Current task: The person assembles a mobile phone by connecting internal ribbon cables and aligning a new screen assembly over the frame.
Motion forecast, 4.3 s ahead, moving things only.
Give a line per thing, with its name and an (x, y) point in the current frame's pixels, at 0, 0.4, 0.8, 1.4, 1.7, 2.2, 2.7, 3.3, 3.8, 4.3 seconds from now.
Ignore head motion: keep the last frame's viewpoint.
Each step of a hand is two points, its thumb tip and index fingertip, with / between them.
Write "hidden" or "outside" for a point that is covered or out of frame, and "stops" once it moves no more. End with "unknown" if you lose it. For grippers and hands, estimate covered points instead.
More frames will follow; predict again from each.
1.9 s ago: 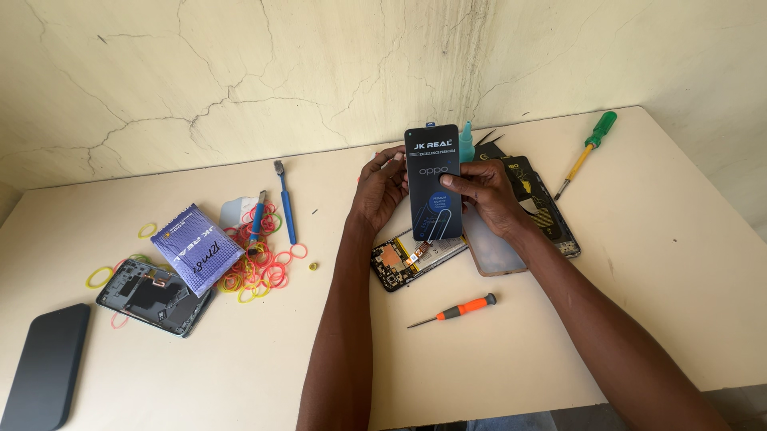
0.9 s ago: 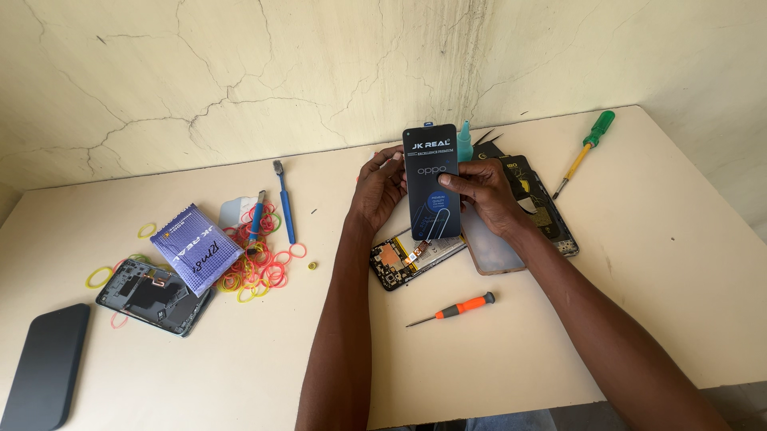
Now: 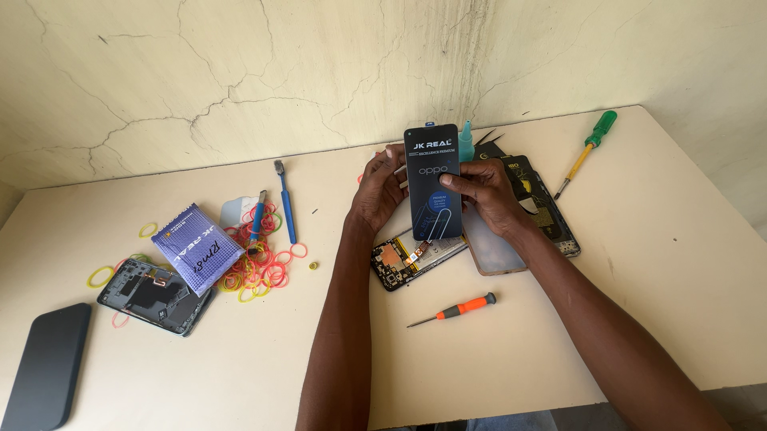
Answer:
left hand: (392, 147)/(414, 148) (402, 161)/(421, 152) (408, 164)/(420, 165) stops
right hand: (445, 182)/(439, 181) (444, 182)/(440, 181) (446, 178)/(442, 178) (451, 175)/(445, 179) (465, 158)/(456, 180) stops

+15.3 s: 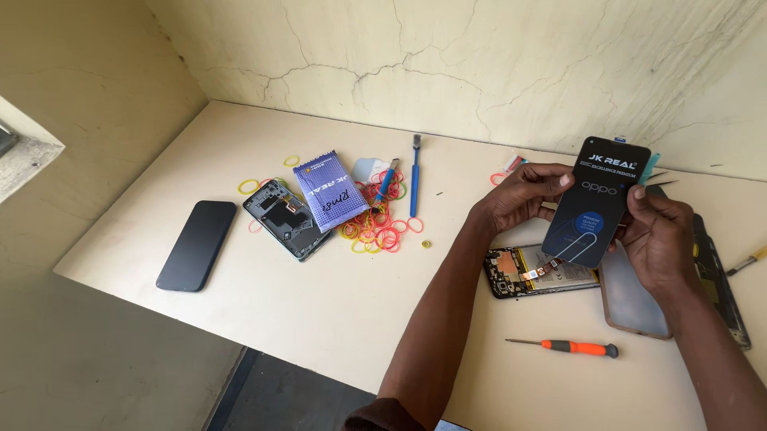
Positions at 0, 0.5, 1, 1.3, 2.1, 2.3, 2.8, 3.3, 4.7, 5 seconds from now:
left hand: (568, 178)/(583, 177) (567, 175)/(583, 174) (552, 136)/(561, 133) (334, 199)/(312, 180) (228, 244)/(201, 214) (192, 269)/(199, 205) (193, 244)/(182, 188) (197, 250)/(186, 185) (185, 242)/(180, 200) (189, 241)/(182, 202)

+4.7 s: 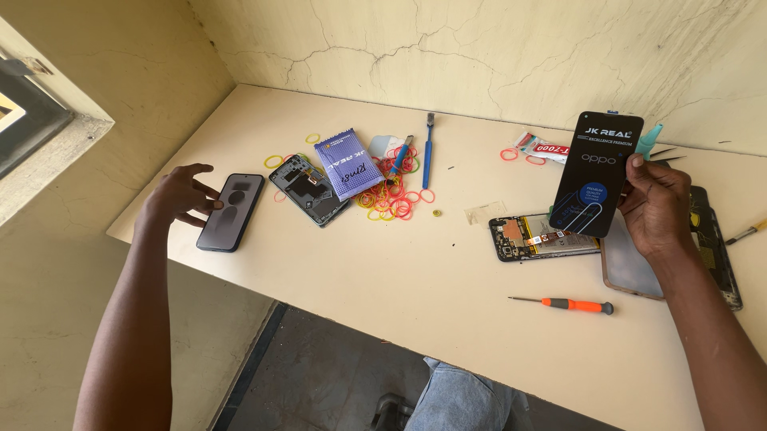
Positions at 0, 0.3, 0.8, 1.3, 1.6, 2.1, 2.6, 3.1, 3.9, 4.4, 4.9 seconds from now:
black JK REAL phone screen assembly: (596, 174) (596, 173) (597, 173) (597, 171) (597, 170) (595, 171) (601, 177) (613, 174) (605, 176) (606, 172) (614, 168)
left hand: (214, 207)/(210, 169) (218, 206)/(211, 171) (199, 208)/(208, 172) (216, 217)/(213, 176) (213, 216)/(213, 173) (204, 181)/(193, 153) (478, 115)/(493, 115) (585, 144)/(601, 160) (578, 148)/(594, 164) (577, 148)/(600, 159) (580, 152)/(607, 162)
right hand: (634, 157)/(618, 170) (634, 156)/(618, 174) (636, 155)/(619, 173) (636, 155)/(620, 172) (637, 154)/(619, 169) (636, 154)/(617, 168) (649, 166)/(632, 182) (661, 165)/(634, 178) (652, 166)/(628, 182) (651, 166)/(630, 181) (660, 162)/(633, 181)

